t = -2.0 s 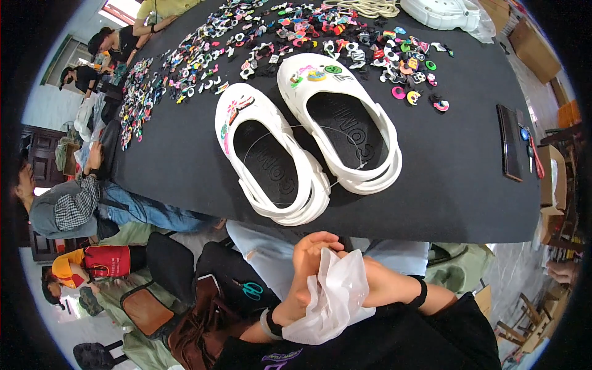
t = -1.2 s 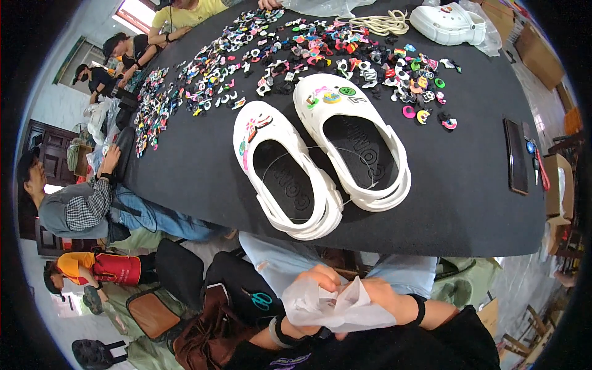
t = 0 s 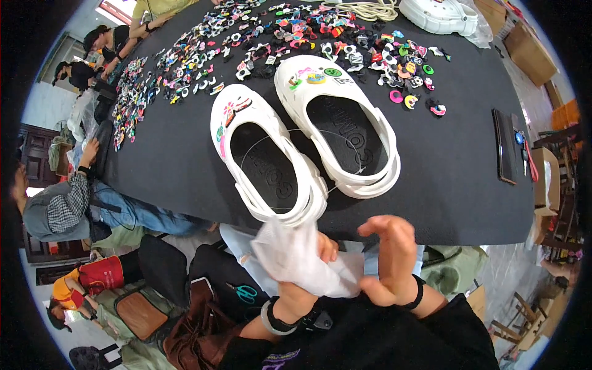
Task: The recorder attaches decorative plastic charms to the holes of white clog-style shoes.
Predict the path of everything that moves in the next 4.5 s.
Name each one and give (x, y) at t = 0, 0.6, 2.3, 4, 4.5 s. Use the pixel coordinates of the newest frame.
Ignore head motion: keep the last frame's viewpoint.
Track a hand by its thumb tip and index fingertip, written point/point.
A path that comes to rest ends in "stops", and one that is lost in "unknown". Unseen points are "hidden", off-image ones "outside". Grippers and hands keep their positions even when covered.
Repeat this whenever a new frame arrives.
translucent white plastic bag: (303, 261) (333, 260) (373, 176) (340, 126) (340, 126)
thin clear plastic tie string: (296, 130) (296, 130) hidden (309, 193) (311, 241)
left hand: (285, 270)/(317, 255) (304, 265)/(291, 215) (368, 170)/(359, 148) (214, 252)/(201, 243) (253, 293)/(250, 295)
right hand: (345, 284)/(378, 226) (367, 286)/(360, 246) (376, 175)/(357, 144) (359, 220)/(339, 209) (352, 267)/(350, 253)

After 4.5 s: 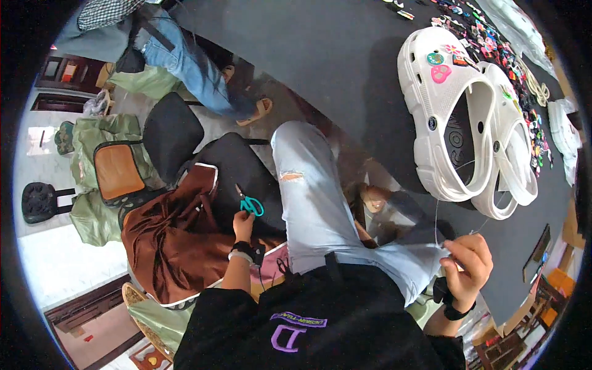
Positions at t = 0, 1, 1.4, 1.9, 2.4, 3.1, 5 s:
teal-handled scissors: (248, 203) (339, 238) (355, 238) (314, 211) (240, 193) (240, 207) (240, 207)
thin clear plastic tie string: (437, 217) (420, 208) (415, 213) (444, 216) (411, 234) (346, 263) hidden
left hand: (253, 212)/(248, 212) (341, 272)/(357, 223) (359, 266)/(373, 230) (328, 226)/(326, 208) (243, 199)/(239, 200) (314, 244)/(320, 199) (274, 290)/(274, 288)
right hand: (438, 260)/(448, 248) (426, 248)/(437, 245) (418, 254)/(428, 249) (382, 284)/(388, 277) (363, 280)/(362, 275) (360, 270)/(358, 270) (402, 240)/(396, 225)

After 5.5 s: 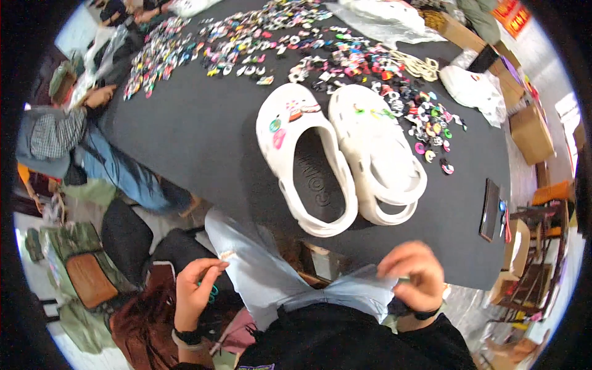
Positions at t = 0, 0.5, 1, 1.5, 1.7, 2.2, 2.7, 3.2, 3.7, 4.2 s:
white clog with green smiley and palm tree charms: (377, 153) (377, 153) (373, 153) (375, 157) (367, 164) (359, 165) (350, 163) (348, 164) (283, 194) (221, 158)
white clog with red and pink charms: (306, 159) (306, 159) (304, 161) (321, 158) (321, 158) (301, 157) (293, 153) (294, 154) (333, 134) (276, 119)
left hand: (217, 274)/(221, 266) (313, 232)/(323, 197) (283, 137)/(290, 115) (310, 168)/(313, 142) (327, 210)/(335, 148) (324, 148)/(285, 155) (306, 151)/(278, 158) (318, 156)/(304, 137) (274, 158)/(283, 140) (222, 117)/(235, 103)
right hand: (388, 288)/(389, 270) (385, 235)/(420, 186) (382, 230)/(413, 186) (377, 233)/(407, 191) (368, 246)/(395, 202) (367, 246)/(388, 196) (388, 210)/(392, 173) (379, 219)/(388, 182) (343, 281)/(352, 233) (364, 269)/(372, 226)

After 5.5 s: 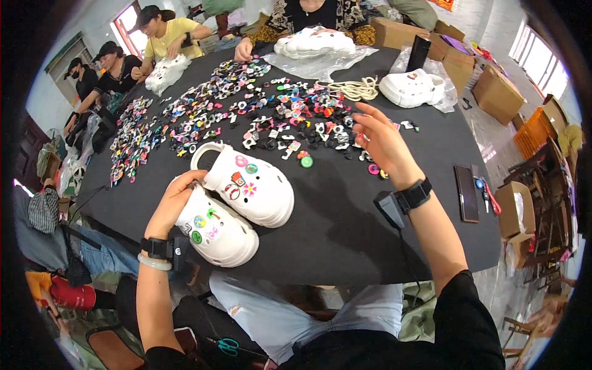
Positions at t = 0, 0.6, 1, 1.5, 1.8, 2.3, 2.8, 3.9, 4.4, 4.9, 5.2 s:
right hand: (360, 117)/(356, 107) (309, 138)/(302, 134) (307, 141)/(305, 133) (313, 166)/(311, 150) (313, 165)/(314, 157) (315, 154)/(312, 146) (384, 260)/(355, 126) (493, 254)/(518, 196) (507, 221)/(524, 126) unknown

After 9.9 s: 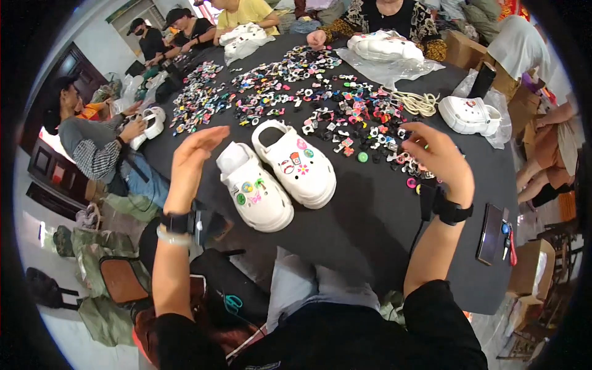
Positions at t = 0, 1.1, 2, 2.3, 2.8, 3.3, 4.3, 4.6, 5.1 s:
small green and white charm: hidden hidden hidden hidden hidden hidden (377, 131) (347, 140) (270, 202)
left hand: (212, 158)/(225, 136) (264, 225)/(245, 201) (262, 230)/(248, 208) stops
right hand: (405, 148)/(404, 131) (486, 226)/(460, 192) (530, 198)/(529, 189) (531, 178)/(523, 170) (383, 143)/(386, 131) (376, 153)/(377, 144) (384, 126)/(376, 129) (358, 132)/(348, 133) (280, 197)/(275, 197)

